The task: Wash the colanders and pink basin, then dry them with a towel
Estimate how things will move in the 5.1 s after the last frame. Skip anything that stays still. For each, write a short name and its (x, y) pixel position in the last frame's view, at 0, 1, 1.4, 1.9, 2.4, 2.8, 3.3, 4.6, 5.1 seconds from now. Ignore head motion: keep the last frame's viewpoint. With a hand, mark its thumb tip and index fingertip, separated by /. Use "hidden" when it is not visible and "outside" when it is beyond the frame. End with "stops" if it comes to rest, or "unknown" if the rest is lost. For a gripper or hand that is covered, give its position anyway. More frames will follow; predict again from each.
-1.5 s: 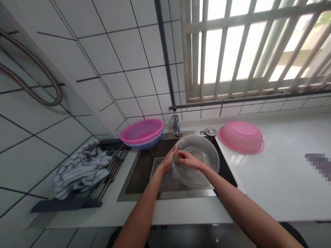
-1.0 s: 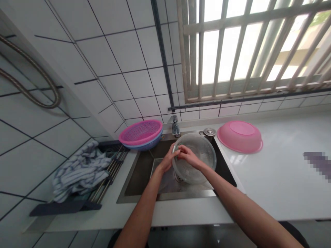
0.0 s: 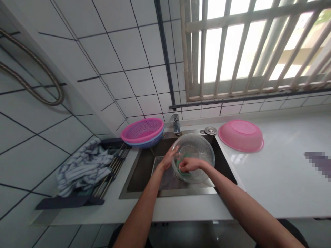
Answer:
green cleaning cloth: (182, 169) (181, 166) (186, 144) (176, 159) (177, 156) (180, 150) (182, 169) (180, 146) (180, 146)
left hand: (178, 147)/(179, 142) (175, 145)/(178, 142) (180, 149)/(181, 143) (179, 148)/(183, 147) (177, 146)/(183, 147) (177, 146)/(183, 147) (174, 146)/(178, 144) (176, 146)/(181, 146) (180, 150)/(179, 144)
right hand: (184, 172)/(184, 172) (184, 171)/(181, 171) (189, 144)/(191, 138) (178, 162)/(175, 158) (181, 158)/(178, 156) (182, 152)/(180, 145) (184, 173)/(182, 175) (182, 149)/(182, 142) (181, 151)/(179, 146)

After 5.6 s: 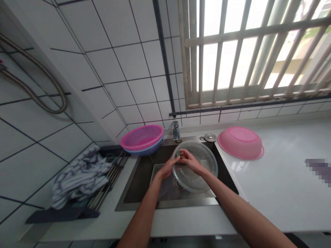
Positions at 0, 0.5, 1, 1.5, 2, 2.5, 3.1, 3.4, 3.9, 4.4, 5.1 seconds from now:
green cleaning cloth: (179, 155) (177, 164) (183, 157) (175, 166) (178, 162) (185, 153) (188, 150) (176, 167) (180, 156) (184, 154) (176, 164)
left hand: (180, 157)/(182, 153) (177, 154)/(182, 151) (180, 159)/(178, 147) (177, 154)/(177, 147) (178, 155)/(180, 147) (181, 160)/(179, 148) (177, 153)/(179, 150) (178, 154)/(182, 153) (178, 154)/(184, 153) (178, 154)/(182, 152) (178, 153)/(183, 155)
right hand: (181, 161)/(179, 153) (180, 166)/(177, 163) (185, 154)/(185, 147) (177, 170)/(174, 165) (181, 163)/(178, 159) (187, 152)/(187, 145) (191, 150)/(191, 144) (180, 168)/(177, 166) (183, 158)/(181, 154) (186, 154)/(185, 149) (178, 167)/(175, 163)

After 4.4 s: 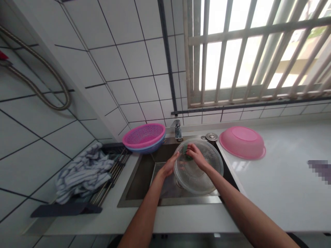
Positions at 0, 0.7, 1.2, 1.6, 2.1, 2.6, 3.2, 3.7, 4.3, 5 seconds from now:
clear plastic colander: (199, 167) (197, 166) (197, 166) (199, 167) (198, 166) (196, 167) (198, 167) (198, 168) (196, 160) (198, 167)
green cleaning cloth: (186, 152) (177, 162) (177, 163) (184, 152) (188, 152) (183, 159) (181, 156) (183, 154) (178, 165) (179, 160)
left hand: (179, 152)/(184, 151) (179, 152)/(185, 154) (179, 152)/(185, 154) (180, 153)/(184, 151) (182, 156)/(183, 148) (180, 153)/(185, 155) (178, 151)/(183, 151) (178, 151)/(182, 150) (180, 153)/(186, 159) (177, 151)/(186, 154)
right hand: (188, 153)/(187, 148) (180, 165)/(177, 161) (180, 166)/(177, 162) (186, 156)/(185, 151) (191, 149)/(190, 146) (184, 158)/(182, 153) (184, 158)/(181, 152) (185, 155)/(184, 149) (180, 167)/(178, 166) (183, 161)/(180, 157)

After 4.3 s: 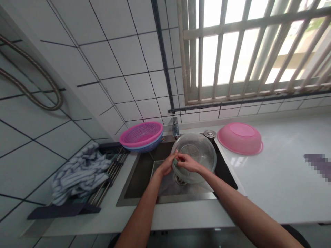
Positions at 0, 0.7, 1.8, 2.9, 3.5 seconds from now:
left hand: (178, 151)/(183, 157) (175, 149)/(184, 152) stops
right hand: (178, 165)/(176, 164) (180, 159)/(177, 155) (177, 164)/(176, 161) (177, 169)/(175, 167) (178, 168)/(175, 165)

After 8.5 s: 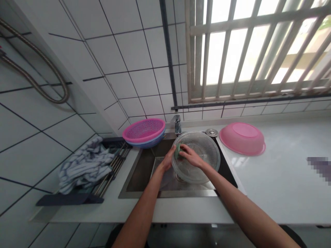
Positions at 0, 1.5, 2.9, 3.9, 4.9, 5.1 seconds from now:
right hand: (180, 152)/(178, 149) (183, 148)/(180, 146) (180, 155)/(178, 151) (181, 153)/(182, 155) (183, 151)/(183, 152) (182, 151)/(182, 151)

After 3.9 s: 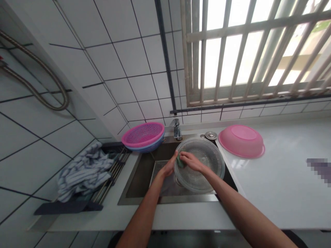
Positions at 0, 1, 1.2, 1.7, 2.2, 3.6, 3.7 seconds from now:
green cleaning cloth: (180, 161) (181, 156) (180, 156) (179, 156) (181, 157) (180, 157) (187, 147)
right hand: (181, 157)/(182, 159) (183, 155)/(183, 156) (183, 154)/(182, 154) (183, 155)/(182, 155) (183, 154)/(183, 155) (184, 155)/(183, 155) (189, 148)/(188, 147)

